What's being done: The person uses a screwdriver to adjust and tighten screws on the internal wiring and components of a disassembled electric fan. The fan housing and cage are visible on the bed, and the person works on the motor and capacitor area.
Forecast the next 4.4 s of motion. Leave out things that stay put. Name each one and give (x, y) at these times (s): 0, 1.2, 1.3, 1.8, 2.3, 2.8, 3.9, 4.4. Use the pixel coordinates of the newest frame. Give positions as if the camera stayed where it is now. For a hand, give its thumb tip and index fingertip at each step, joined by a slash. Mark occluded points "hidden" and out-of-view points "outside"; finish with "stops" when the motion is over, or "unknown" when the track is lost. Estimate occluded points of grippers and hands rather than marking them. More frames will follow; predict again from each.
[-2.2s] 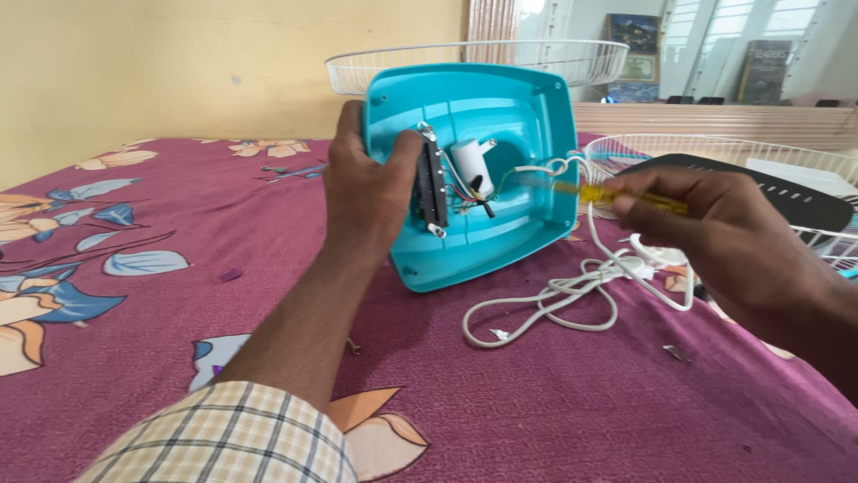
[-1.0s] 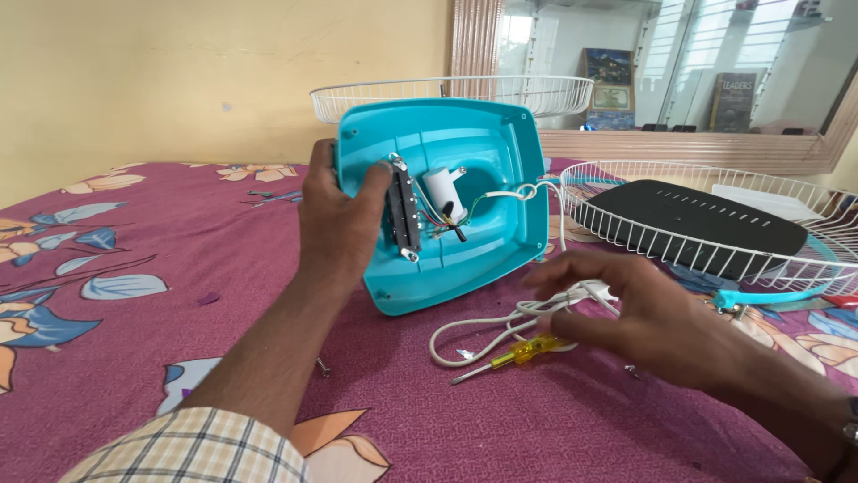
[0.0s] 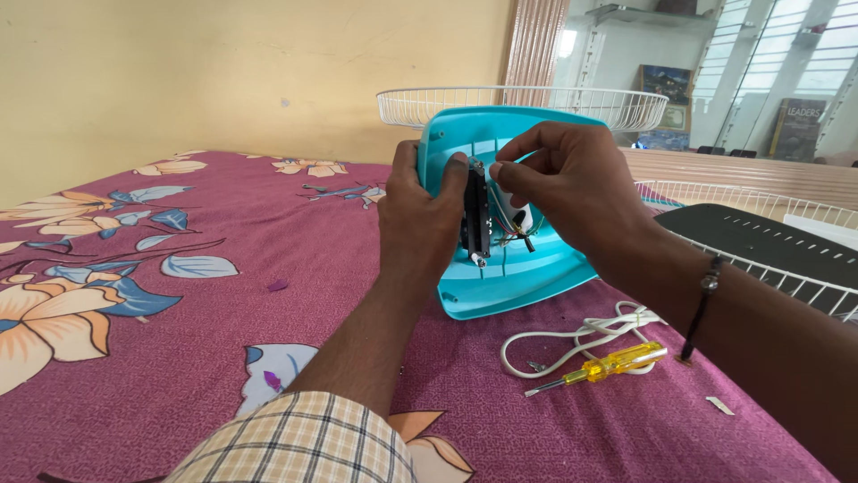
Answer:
small metal screw: hidden (481, 164) (483, 164) (484, 164) (485, 166) (486, 167) (605, 241) (600, 242)
left hand: (462, 157)/(445, 164) (474, 154)/(447, 163) (474, 155)/(447, 161) (473, 155)/(447, 159) (472, 155)/(447, 162) (471, 155)/(448, 162) (596, 232)/(595, 189) (602, 243)/(591, 240)
right hand: (496, 174)/(501, 171) (491, 169)/(496, 164) (496, 172)/(497, 166) (518, 165)/(519, 143) (480, 157)/(487, 183) (498, 168)/(495, 157) (626, 238)/(606, 258) (630, 240)/(603, 257)

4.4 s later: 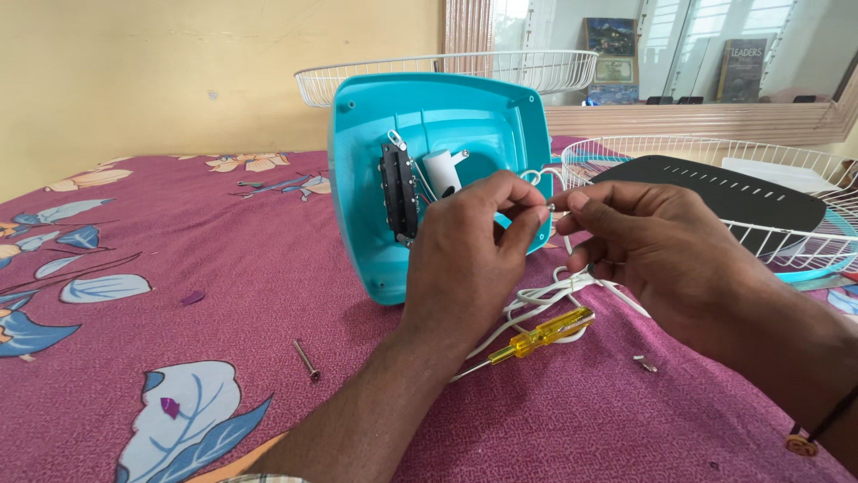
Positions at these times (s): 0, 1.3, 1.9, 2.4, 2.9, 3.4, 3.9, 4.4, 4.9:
yellow-handled screwdriver: (524, 345) (524, 345) (524, 345) (524, 345) (522, 334) (552, 240) (534, 151) (530, 176) (526, 179)
small metal screw: (551, 207) (662, 299) (639, 315) hidden hidden hidden hidden hidden hidden
left hand: (550, 208)/(541, 205) (515, 233)/(509, 188) (475, 240)/(480, 217) (458, 204)/(470, 181) (409, 145)/(384, 87) (406, 155)/(327, 132) (425, 167)/(379, 163) (416, 172)/(373, 168) (419, 173)/(375, 171)
right hand: (581, 201)/(557, 221) (676, 309)/(675, 309) (650, 320)/(658, 321) (614, 281)/(605, 278) (538, 346)/(512, 322) (581, 257)/(562, 267) (560, 148)/(548, 178) (541, 181)/(517, 183) (541, 180)/(519, 187)

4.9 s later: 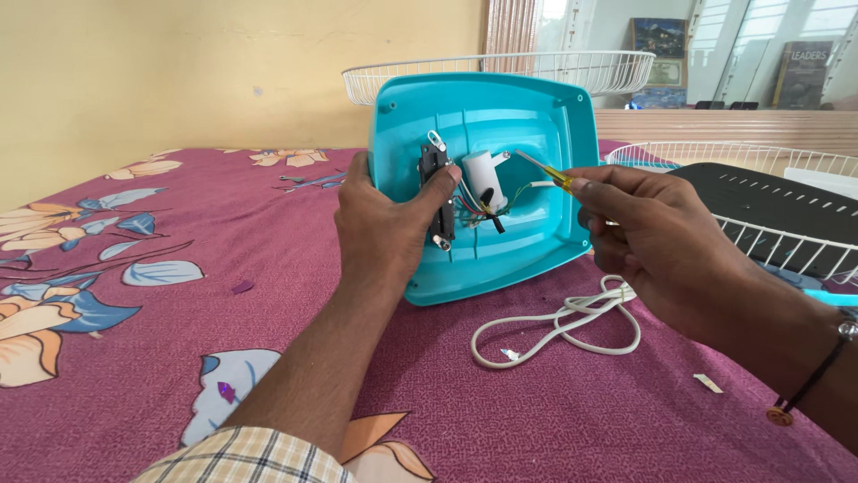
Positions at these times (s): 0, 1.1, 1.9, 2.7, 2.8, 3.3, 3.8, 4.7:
yellow-handled screwdriver: (567, 182) (561, 175) (558, 165) (554, 172) (559, 174) (564, 182) (552, 161) (576, 161)
left hand: (457, 173)/(411, 170) (449, 118)/(365, 67) (449, 165)/(414, 131) (450, 168)/(418, 132) (453, 167)/(420, 131) (455, 167)/(420, 131) (454, 173)/(417, 134) (456, 167)/(423, 129)
right hand: (582, 184)/(557, 190) (562, 184)/(551, 177) (561, 164)/(554, 179) (563, 181)/(549, 180) (568, 177)/(549, 180) (572, 173)/(555, 180) (559, 164)/(556, 164) (556, 184)/(553, 164)

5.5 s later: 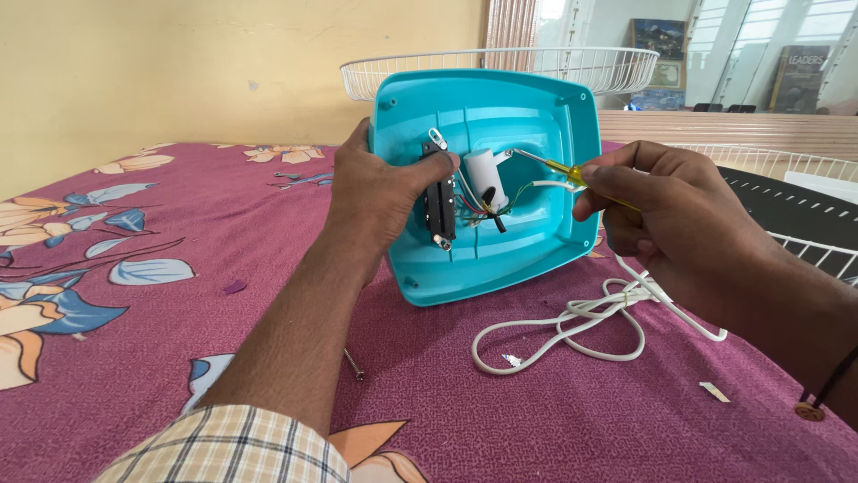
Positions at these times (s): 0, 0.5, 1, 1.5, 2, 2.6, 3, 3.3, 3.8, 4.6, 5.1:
left hand: (456, 165)/(420, 132) (456, 164)/(421, 130) (455, 163)/(420, 134) (443, 153)/(413, 141) (442, 151)/(409, 141) (444, 156)/(411, 139) (454, 175)/(418, 134) (460, 175)/(421, 129) (450, 173)/(421, 133) (455, 158)/(403, 118) (456, 156)/(405, 115)
right hand: (594, 171)/(594, 184) (582, 187)/(581, 178) (570, 193)/(571, 175) (575, 188)/(573, 175) (587, 179)/(587, 170) (576, 190)/(577, 175) (577, 185)/(586, 172) (583, 182)/(582, 176) (581, 178)/(582, 165) (578, 184)/(571, 170) (583, 181)/(588, 171)

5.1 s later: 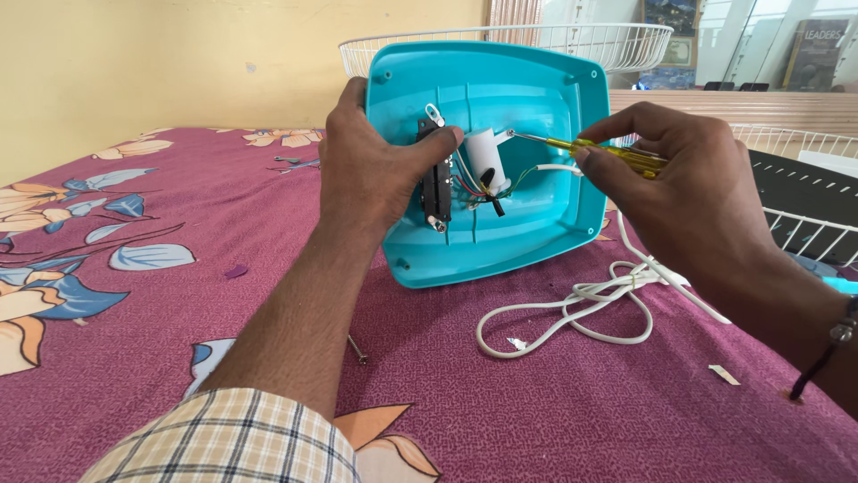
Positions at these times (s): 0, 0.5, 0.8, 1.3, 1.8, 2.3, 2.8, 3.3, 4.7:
yellow-handled screwdriver: (583, 149) (582, 149) (577, 149) (576, 138) (573, 144) (569, 137) (574, 148) (578, 150) (564, 152)
right hand: (589, 163)/(594, 152) (584, 162)/(586, 149) (582, 157)/(574, 147) (576, 149)/(568, 137) (581, 154)/(572, 148) (576, 143)/(565, 132) (567, 158)/(554, 142) (592, 157)/(572, 153) (570, 162)/(558, 152)

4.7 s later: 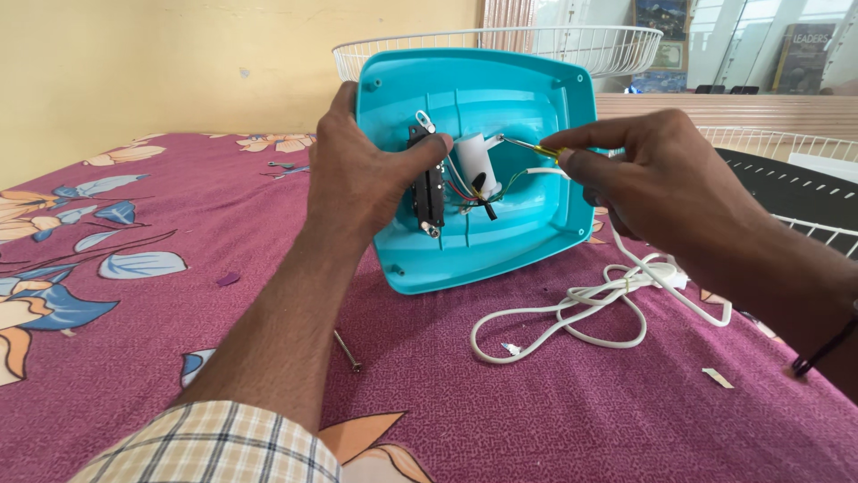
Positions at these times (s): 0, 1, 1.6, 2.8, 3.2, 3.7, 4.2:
yellow-handled screwdriver: (558, 156) (567, 160) (567, 170) (562, 167) (560, 153) (566, 164) (567, 172)
right hand: (564, 166)/(552, 155) (558, 174)/(543, 151) (586, 157)/(566, 169) (581, 161)/(575, 173) (552, 160)/(556, 145) (569, 190)/(555, 164) (585, 159)/(574, 184)

